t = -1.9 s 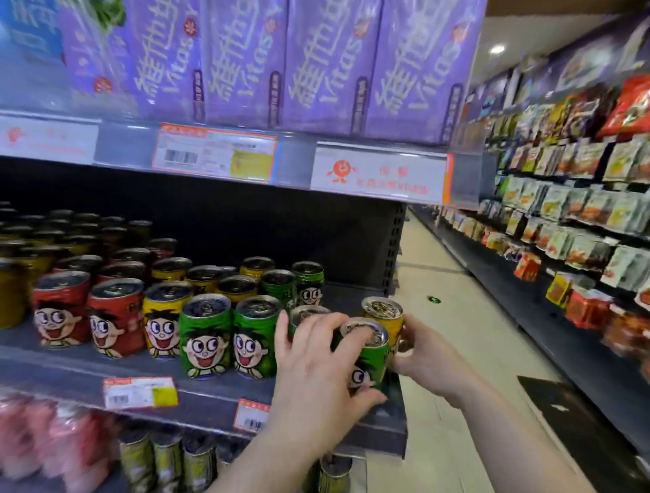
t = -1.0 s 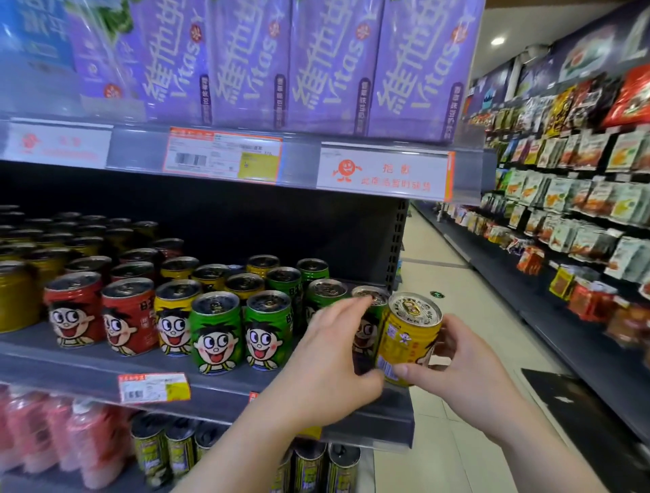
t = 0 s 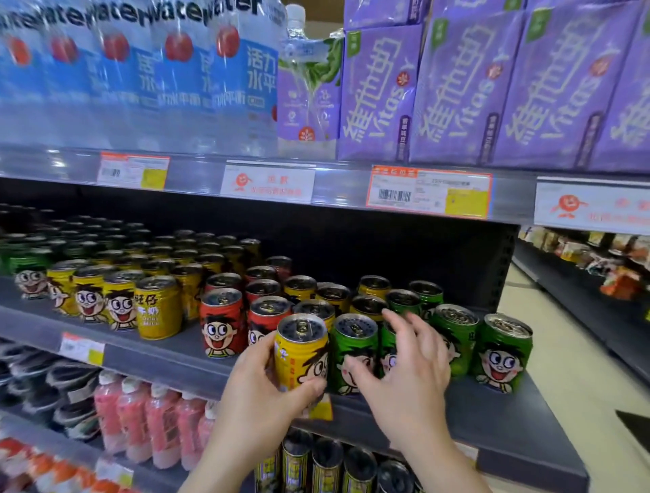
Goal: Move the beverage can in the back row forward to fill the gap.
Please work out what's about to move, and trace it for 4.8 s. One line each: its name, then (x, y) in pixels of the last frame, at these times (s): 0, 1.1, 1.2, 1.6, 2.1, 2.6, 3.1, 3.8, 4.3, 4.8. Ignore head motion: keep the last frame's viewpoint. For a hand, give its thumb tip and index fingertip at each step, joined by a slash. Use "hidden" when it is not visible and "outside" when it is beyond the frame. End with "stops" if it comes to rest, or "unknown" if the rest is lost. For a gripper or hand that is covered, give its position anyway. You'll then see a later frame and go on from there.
yellow cartoon-face can: (302, 356) (329, 357) (328, 357) (326, 356) (365, 352) (375, 352) stops
green cartoon-face can: (503, 353) (503, 353) (503, 353) (503, 353) (503, 353) (503, 353) (521, 343) (493, 330) stops
green cartoon-face can: (394, 346) (493, 376) (506, 381) stops
green cartoon-face can: (354, 352) (354, 352) (354, 352) (376, 355) (412, 364) (417, 364) (445, 369) (467, 376) stops
green cartoon-face can: (426, 296) (426, 296) (426, 296) (426, 296) (426, 296) (426, 296) (426, 296) (426, 296) (430, 294) (471, 297)
left hand: (329, 385)/(304, 338) (350, 390)/(332, 344) (350, 390)/(330, 341) (346, 389)/(331, 348) (384, 379)/(352, 330) (417, 391)/(398, 346) (465, 383)/(424, 324) (487, 354)/(453, 322) (459, 311)/(443, 293) (446, 318)/(422, 302)
right hand: (346, 355)/(382, 307) (476, 373)/(505, 341) (419, 371)/(448, 328) (356, 368)/(385, 321) (391, 392)/(432, 330) (428, 392)/(455, 386) (505, 383)/(504, 330) (491, 318)/(479, 298) (452, 312)/(432, 292) (465, 320)/(443, 289)

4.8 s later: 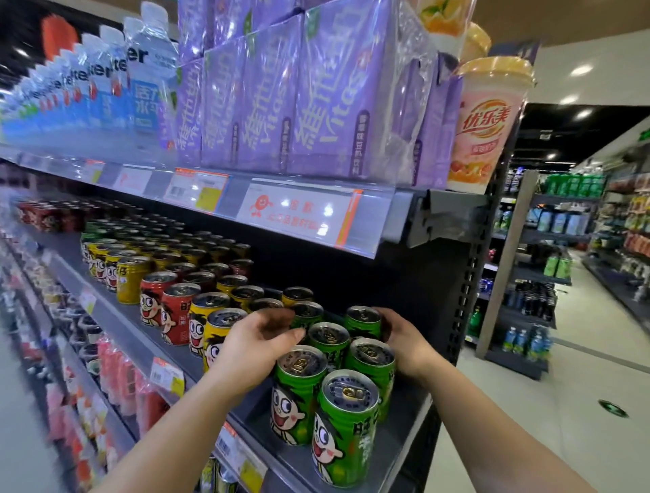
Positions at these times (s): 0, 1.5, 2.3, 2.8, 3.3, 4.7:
green cartoon-face can: (307, 314) (310, 323) (308, 326) (349, 312) (352, 321) (349, 321)
green cartoon-face can: (364, 322) hidden hidden (409, 347) stops
left hand: (301, 330)/(293, 311) (302, 316)/(311, 307) (272, 327)/(278, 295) (271, 327)/(273, 300) (255, 334)/(254, 296) (165, 318)/(209, 281)
right hand: (352, 346)/(361, 313) (344, 342)/(352, 320) (291, 319)/(327, 318) (333, 320)/(354, 318) (341, 322)/(356, 323) (197, 304)/(229, 278)

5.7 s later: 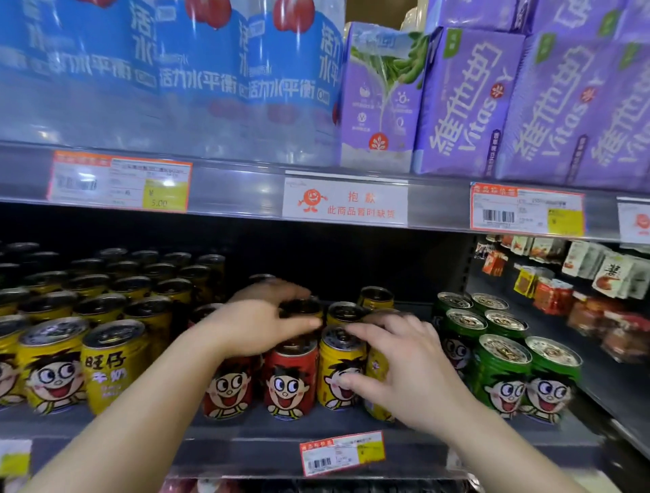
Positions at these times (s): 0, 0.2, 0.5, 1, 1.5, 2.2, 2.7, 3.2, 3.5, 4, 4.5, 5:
yellow cartoon-face can: (302, 309) (302, 309) (302, 309) (302, 309) (302, 309) (304, 305) (338, 294) stops
red cartoon-face can: (227, 384) (227, 384) (227, 384) (227, 384) (227, 384) (227, 384) (227, 384) (227, 384) (227, 384) (235, 373) (223, 373) (222, 371)
red cartoon-face can: (290, 376) (290, 376) (290, 376) (290, 376) (290, 376) (290, 376) (290, 376) (290, 376) (290, 376) (290, 376) (273, 378) (271, 376)
left hand: (325, 321)/(317, 286) (368, 423)/(350, 339) (372, 433)/(335, 347) (373, 425)/(334, 344) (370, 425)/(334, 344) (372, 423)/(334, 343) (374, 422)/(334, 344) (372, 425)/(335, 344) (371, 426)/(332, 345) (273, 374)/(246, 323) (234, 401)/(218, 338) (247, 403)/(192, 307)
right hand: (339, 378)/(342, 326) (351, 319)/(349, 290) (339, 330)/(338, 295) (326, 302)/(324, 279) (312, 312)/(310, 282) (300, 319)/(303, 295) (326, 299)/(340, 294) (333, 294)/(333, 276) (345, 304)/(339, 295) (297, 365)/(300, 311) (241, 380)/(275, 335) (245, 388)/(278, 338)

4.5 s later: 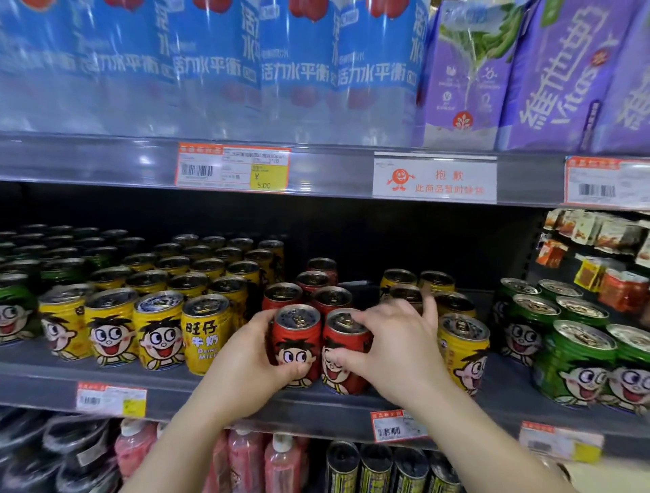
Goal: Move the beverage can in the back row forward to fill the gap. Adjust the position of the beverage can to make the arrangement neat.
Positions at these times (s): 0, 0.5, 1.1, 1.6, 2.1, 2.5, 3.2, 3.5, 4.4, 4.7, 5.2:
red cartoon-face can: (296, 346) (295, 343) (297, 344) (303, 345) (310, 345) stops
red cartoon-face can: (344, 351) (343, 349) (358, 351) stops
red cartoon-face can: (332, 300) (332, 300) (341, 298) (356, 297) (352, 298) (355, 298) hidden hidden (354, 299) stops
left hand: (310, 369)/(293, 312) (326, 370)/(268, 285) (325, 358)/(284, 281) (331, 359)/(283, 283) (338, 354)/(292, 282) (329, 353)/(310, 292) (326, 308)/(304, 269) (325, 283)/(314, 263) (322, 274)/(328, 271) (311, 267)/(318, 266) (308, 284)/(294, 262)
right hand: (321, 349)/(345, 312) (324, 356)/(348, 314) (363, 288)/(346, 275) (376, 298)/(360, 289) (378, 297)/(355, 290) (376, 298)/(363, 291) (366, 295)/(360, 287) (368, 278)/(359, 275) (354, 276)/(341, 269) (345, 275)/(333, 272) (329, 278)/(322, 272)

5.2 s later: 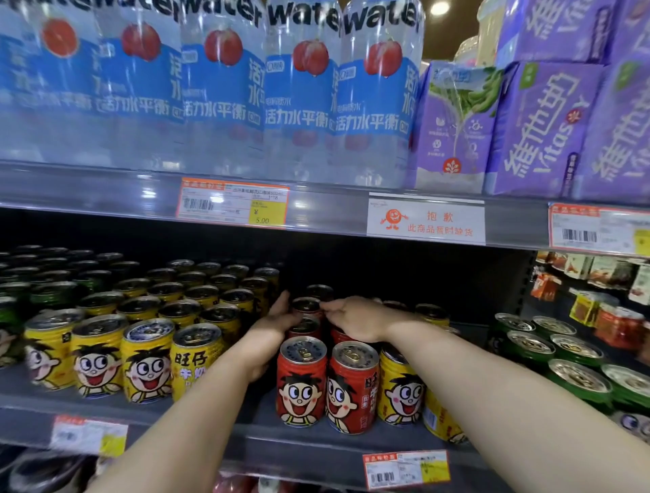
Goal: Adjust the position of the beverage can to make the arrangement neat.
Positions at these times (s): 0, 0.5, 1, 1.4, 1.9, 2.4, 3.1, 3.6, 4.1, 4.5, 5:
red cartoon-face can: (319, 293) (319, 293) (319, 293) (319, 293) (319, 293) (319, 293) (326, 299) (338, 304) (343, 306) stops
left hand: (303, 315)/(290, 291) (307, 313)/(292, 304) (303, 315)/(289, 302) (334, 382)/(302, 311) (330, 397)/(297, 319) (330, 398)/(296, 320) (332, 398)/(293, 323) (327, 392)/(292, 322) (335, 388)/(294, 319) (327, 393)/(291, 319) (319, 392)/(292, 316)
right hand: (324, 309)/(318, 302) (333, 314)/(328, 303) (327, 317)/(323, 306) (324, 308)/(316, 305) (338, 309)/(326, 296) (346, 300)/(334, 285) (332, 301)/(332, 297) (349, 307)/(349, 302) (353, 310)/(353, 305) (352, 309)/(353, 306) (359, 321)/(354, 307)

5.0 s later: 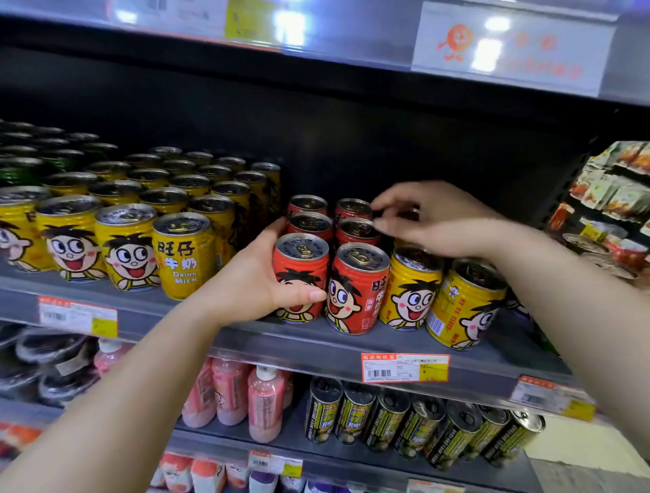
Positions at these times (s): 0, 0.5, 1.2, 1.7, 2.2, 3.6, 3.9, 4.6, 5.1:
yellow cartoon-face can: (466, 304) (466, 304) (466, 304) (473, 304) (506, 312) stops
yellow cartoon-face can: (411, 288) (411, 288) (411, 288) (416, 290) (445, 300) (460, 301) stops
yellow cartoon-face can: (452, 225) (452, 225) (452, 225) (452, 225) (452, 225) (452, 225) (457, 226) (493, 229) (514, 234)
left hand: (320, 294)/(293, 214) (314, 294)/(306, 221) (326, 309)/(281, 183) (419, 307)/(410, 245) (448, 316)/(433, 247) (420, 242)/(421, 213) (521, 284)/(472, 228) (516, 317)/(470, 272) (516, 318)/(472, 273)
right hand: (372, 222)/(367, 207) (334, 301)/(355, 224) (372, 301)/(409, 214) (437, 319)/(489, 277) (469, 330)/(506, 282) (494, 236)/(485, 217) (462, 232)/(461, 203) (464, 242)/(468, 234) (407, 224)/(408, 207)

